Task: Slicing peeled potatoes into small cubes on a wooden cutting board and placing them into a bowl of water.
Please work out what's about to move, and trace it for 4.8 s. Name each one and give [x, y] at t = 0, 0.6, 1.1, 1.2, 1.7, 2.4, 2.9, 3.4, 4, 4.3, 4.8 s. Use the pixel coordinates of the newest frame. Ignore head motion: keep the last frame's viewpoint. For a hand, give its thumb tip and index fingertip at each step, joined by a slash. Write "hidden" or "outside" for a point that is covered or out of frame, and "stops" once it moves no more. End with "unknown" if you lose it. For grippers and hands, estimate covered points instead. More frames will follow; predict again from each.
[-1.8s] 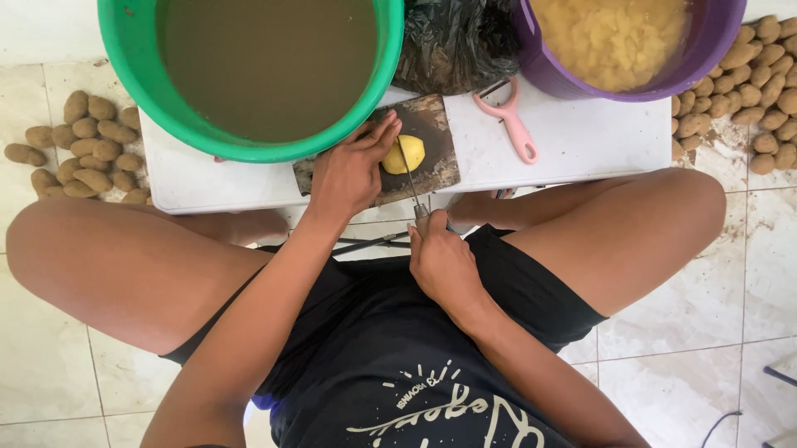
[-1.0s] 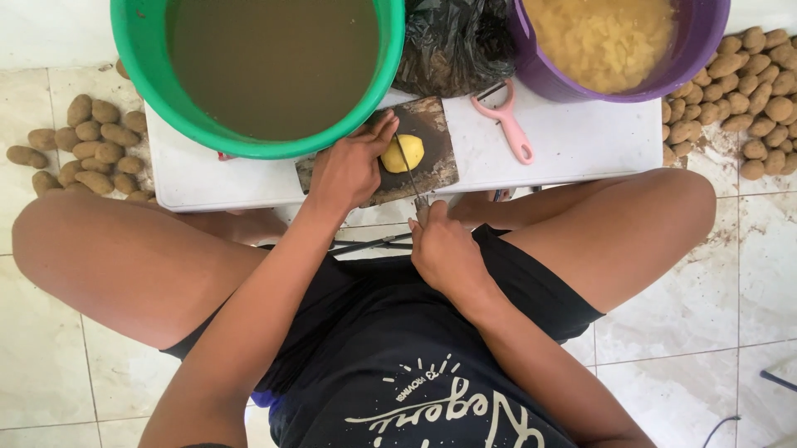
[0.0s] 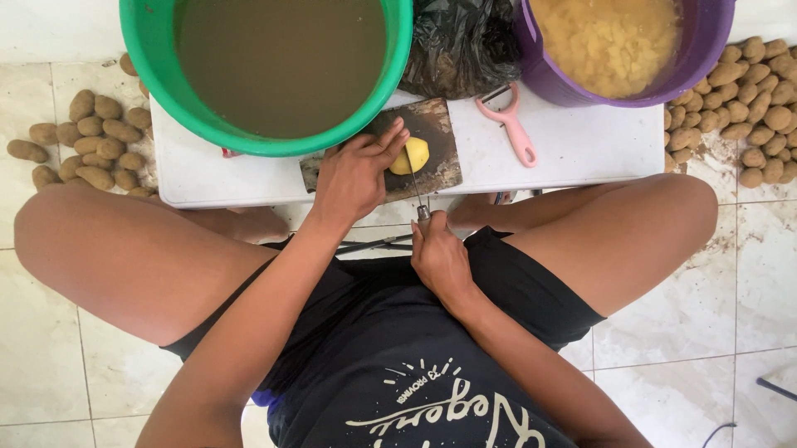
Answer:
left hand: [376, 165]/[408, 140] [380, 166]/[409, 139] [379, 157]/[411, 135] [380, 157]/[411, 135] [378, 155]/[410, 136] [381, 150]/[414, 129] [383, 151]/[412, 129] [382, 146]/[408, 124] [387, 156]/[430, 137] [393, 145]/[424, 136] [388, 145]/[425, 138]
right hand: [416, 225]/[430, 223] [411, 221]/[427, 213] [416, 219]/[434, 210] [417, 220]/[436, 211] [414, 222]/[437, 209] [414, 220]/[433, 214] [416, 220]/[430, 219] [415, 218]/[433, 211] [418, 217]/[432, 215] [420, 217]/[436, 213] [421, 218]/[438, 210]

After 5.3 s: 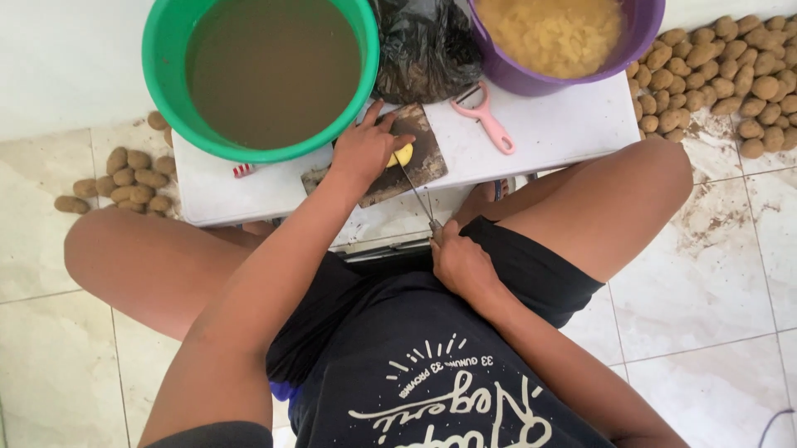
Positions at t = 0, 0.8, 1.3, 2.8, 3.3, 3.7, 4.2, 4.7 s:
kitchen knife: [422, 204] [460, 184] [460, 174] [415, 167] [411, 170] [413, 173] [413, 179] [417, 185]
left hand: [379, 147]/[411, 141] [380, 167]/[368, 153] [415, 172]/[392, 130] [375, 150]/[380, 135] [374, 147]/[392, 115] [374, 152]/[392, 123] [377, 152]/[392, 126] [394, 145]/[408, 140]
right hand: [436, 243]/[452, 229] [469, 231]/[483, 243] [463, 219]/[476, 232] [422, 207]/[437, 201] [416, 203]/[437, 205] [417, 205]/[441, 201] [417, 208]/[437, 209] [421, 213]/[440, 210]

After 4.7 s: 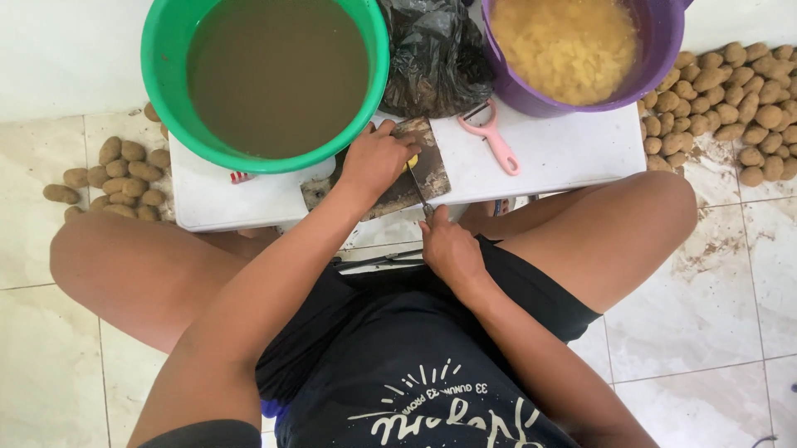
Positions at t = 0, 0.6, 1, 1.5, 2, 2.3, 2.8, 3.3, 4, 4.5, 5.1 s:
kitchen knife: [421, 195] [453, 228] [458, 203] [432, 195] [419, 178] [415, 178] [415, 180] [416, 179] [419, 190] stops
left hand: [400, 154]/[414, 149] [399, 154]/[406, 159] [410, 181]/[404, 148] [402, 171]/[403, 146] [401, 172]/[400, 144] [402, 172]/[400, 145] [402, 171]/[400, 146] [399, 172]/[399, 146] [384, 153]/[415, 129] [385, 153]/[412, 129] [384, 155]/[409, 132]
right hand: [425, 225]/[443, 222] [469, 264]/[488, 264] [470, 240]/[482, 242] [437, 232]/[448, 226] [430, 217]/[438, 217] [422, 221]/[432, 219] [419, 222]/[430, 219] [419, 223]/[432, 222] stops

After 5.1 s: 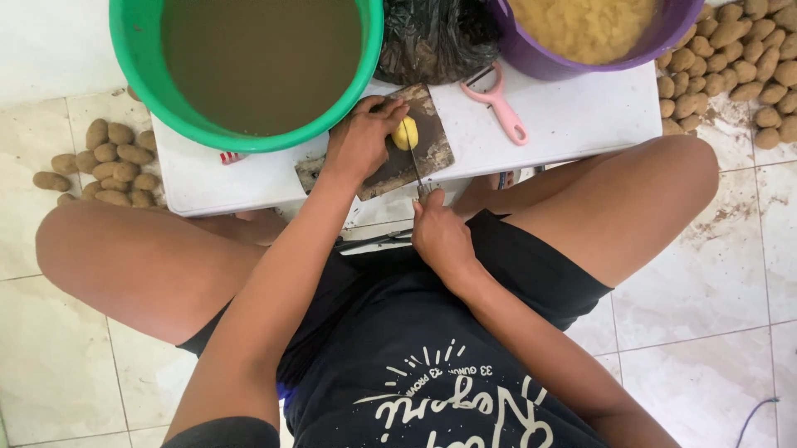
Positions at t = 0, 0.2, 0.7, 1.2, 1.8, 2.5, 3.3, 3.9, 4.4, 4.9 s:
kitchen knife: [417, 173] [416, 176] [422, 184] [428, 198] [474, 219] [495, 211] [507, 191] [401, 189] [392, 181] [395, 186]
peeled yellow potato: [405, 133] [406, 139] [417, 148] [414, 145] [410, 141] [413, 145] [388, 118] stops
left hand: [379, 133]/[404, 108] [386, 141]/[422, 107] [406, 128]/[400, 137] [407, 128]/[415, 136] [394, 147]/[415, 110] [415, 154]/[418, 135] [369, 171]/[354, 147] [371, 170]/[366, 152] [372, 170]/[367, 153] [346, 164]/[368, 133]
right hand: [418, 204]/[436, 206] [416, 207]/[435, 205] [424, 215]/[444, 207] [434, 233]/[450, 230] [489, 260]/[497, 264] [514, 252]/[519, 257] [522, 232]/[530, 255] [416, 226]/[426, 224] [407, 221]/[420, 218] [407, 223]/[424, 222]

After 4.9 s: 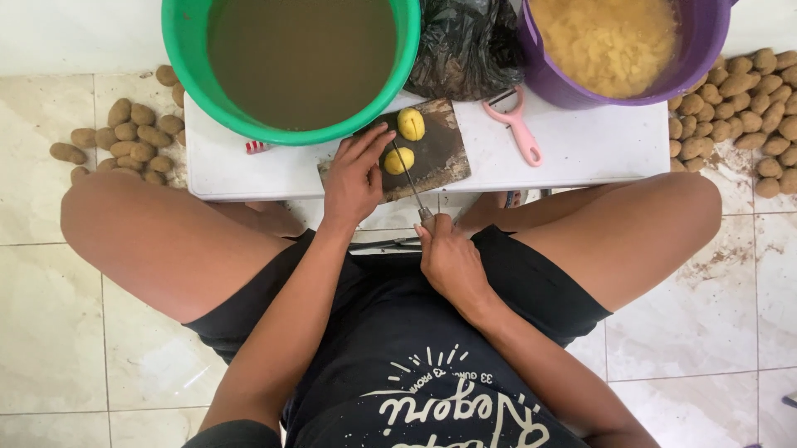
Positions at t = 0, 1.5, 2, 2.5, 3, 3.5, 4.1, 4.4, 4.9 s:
kitchen knife: [413, 189] [415, 190] [414, 191] [415, 191] [415, 191] [418, 194] [421, 198] [423, 201] [434, 212]
peeled potato half: [398, 161] [399, 158] [398, 158] [399, 158] [400, 159] [405, 161] [411, 161] [411, 164] [415, 171]
left hand: [370, 162]/[396, 135] [378, 164]/[400, 136] [377, 165]/[397, 139] [377, 163]/[397, 139] [380, 163]/[398, 139] [386, 161]/[404, 139] [406, 161]/[408, 168] [402, 158]/[410, 167] [404, 154]/[414, 168]
right hand: [421, 227]/[437, 228] [421, 226]/[437, 229] [420, 226]/[438, 231] [419, 225]/[438, 230] [424, 225]/[442, 220] [425, 227]/[442, 224] [427, 229]/[442, 231] [430, 232]/[446, 233] [441, 234]/[458, 235]

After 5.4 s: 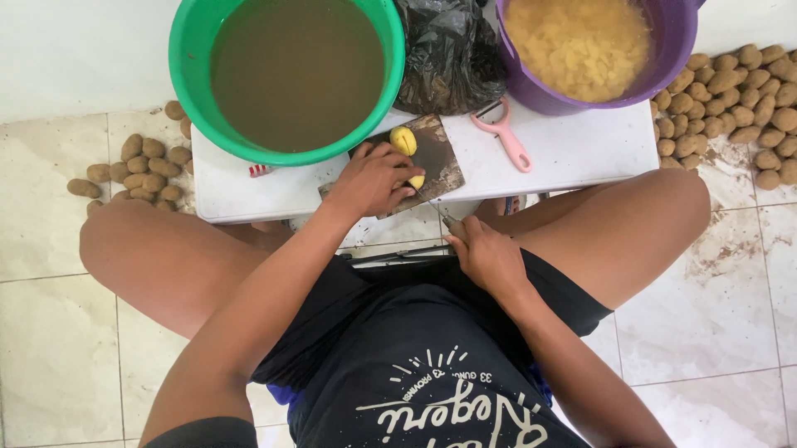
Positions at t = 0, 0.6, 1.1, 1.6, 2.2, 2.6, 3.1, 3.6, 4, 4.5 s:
kitchen knife: [445, 215] [459, 208] [463, 213] [468, 213] [472, 200] [489, 203] [456, 217] [445, 212] [455, 219] [444, 221]
peeled potato half: [415, 180] [426, 173] [428, 180] [434, 178] [410, 161] [410, 172] [399, 177] [396, 174] [394, 175] [389, 175]
left hand: [411, 192]/[419, 175] [429, 185]/[430, 163] [427, 190]/[434, 168] [437, 189]/[437, 166] [420, 169]/[408, 151] [412, 181]/[415, 163] [388, 194]/[393, 165] [398, 195]/[388, 158] [402, 194]/[386, 153] [391, 195]/[390, 159]
right hand: [454, 237]/[469, 231] [468, 238]/[481, 213] [473, 242]/[481, 216] [478, 241]/[490, 214] [487, 237]/[500, 213] [499, 239]/[517, 217] [468, 253]/[484, 238] [454, 242]/[468, 225] [467, 257]/[484, 242] [456, 257]/[470, 241]

